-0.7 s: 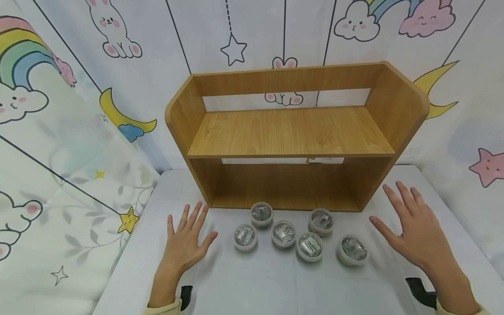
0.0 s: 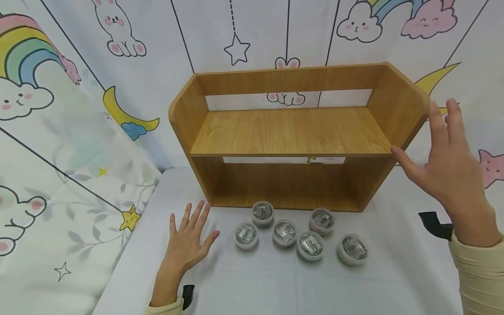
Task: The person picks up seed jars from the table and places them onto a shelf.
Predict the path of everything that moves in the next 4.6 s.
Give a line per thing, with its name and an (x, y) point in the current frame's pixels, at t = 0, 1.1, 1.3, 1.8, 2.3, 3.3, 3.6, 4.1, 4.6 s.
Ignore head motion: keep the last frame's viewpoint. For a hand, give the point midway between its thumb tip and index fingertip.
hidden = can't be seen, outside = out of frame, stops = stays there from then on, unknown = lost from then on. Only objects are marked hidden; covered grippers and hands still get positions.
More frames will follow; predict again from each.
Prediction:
clear seed jar with red label: (246, 237) (246, 237) (246, 237) (246, 237) (246, 235) (234, 222) (227, 215) (221, 194) (218, 172)
left hand: (216, 220) (224, 224) (234, 233) (243, 243) (243, 245) (230, 235) (223, 228) (212, 209) (209, 183)
right hand: (417, 129) (409, 107) stops

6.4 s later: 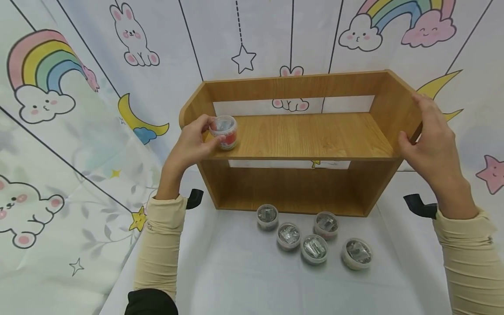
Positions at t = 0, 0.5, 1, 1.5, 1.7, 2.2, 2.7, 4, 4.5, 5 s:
left hand: (223, 133) (223, 134) (221, 132) (214, 143) (212, 153) (215, 173) (223, 194) (270, 233) (285, 243) (288, 247)

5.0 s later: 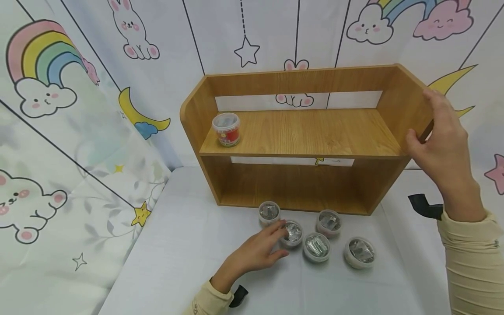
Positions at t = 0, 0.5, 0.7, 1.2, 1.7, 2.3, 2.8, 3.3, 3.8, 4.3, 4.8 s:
clear seed jar with red label: (291, 234) (291, 234) (291, 234) (291, 234) (292, 235) (289, 230) (277, 213) (273, 195) (273, 177) (274, 159) (281, 141)
left hand: (290, 246) (288, 245) (288, 245) (288, 244) (288, 244) (285, 240) (274, 225) (268, 207) (268, 190) (269, 173) (276, 155)

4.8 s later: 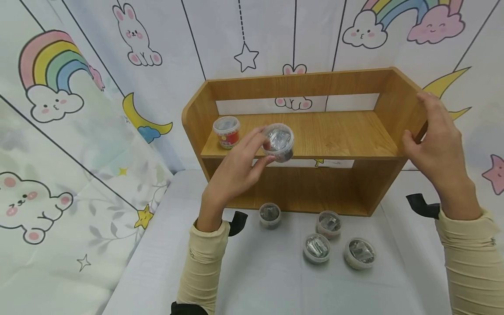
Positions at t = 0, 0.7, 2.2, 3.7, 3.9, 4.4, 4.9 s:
clear seed jar with red label: (279, 143) (289, 122) (289, 128) stops
left hand: (274, 156) (287, 131) (290, 130) (254, 118) (237, 115) (209, 110) (196, 111)

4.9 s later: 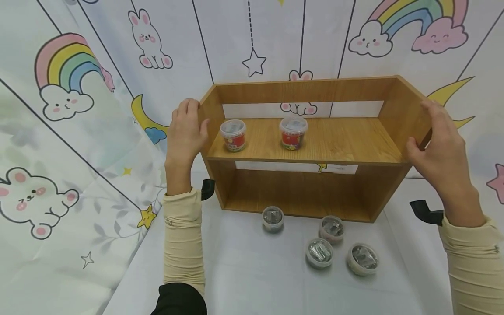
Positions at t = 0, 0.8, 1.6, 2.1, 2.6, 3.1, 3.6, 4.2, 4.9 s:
right hand: (420, 120) (422, 119) (421, 118) (421, 119) (423, 129) (434, 152) (393, 185) (350, 219) (339, 236)

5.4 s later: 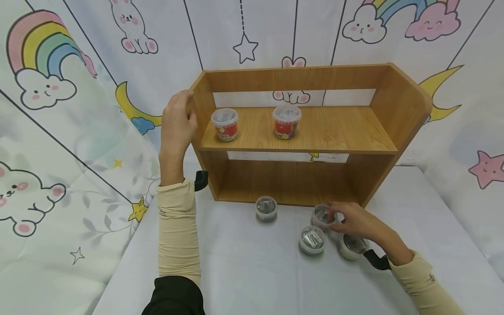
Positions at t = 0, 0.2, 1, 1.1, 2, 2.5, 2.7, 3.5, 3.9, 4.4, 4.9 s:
clear seed jar with red label: (323, 217) (323, 217) (327, 216) (329, 215) (354, 186) (373, 154) (377, 143) (371, 119) (368, 122) (365, 122) (360, 123)
right hand: (331, 226) (333, 228) (338, 229) (339, 229) (373, 207) (394, 176) (399, 164) (386, 129) (381, 127) (376, 124) (370, 122)

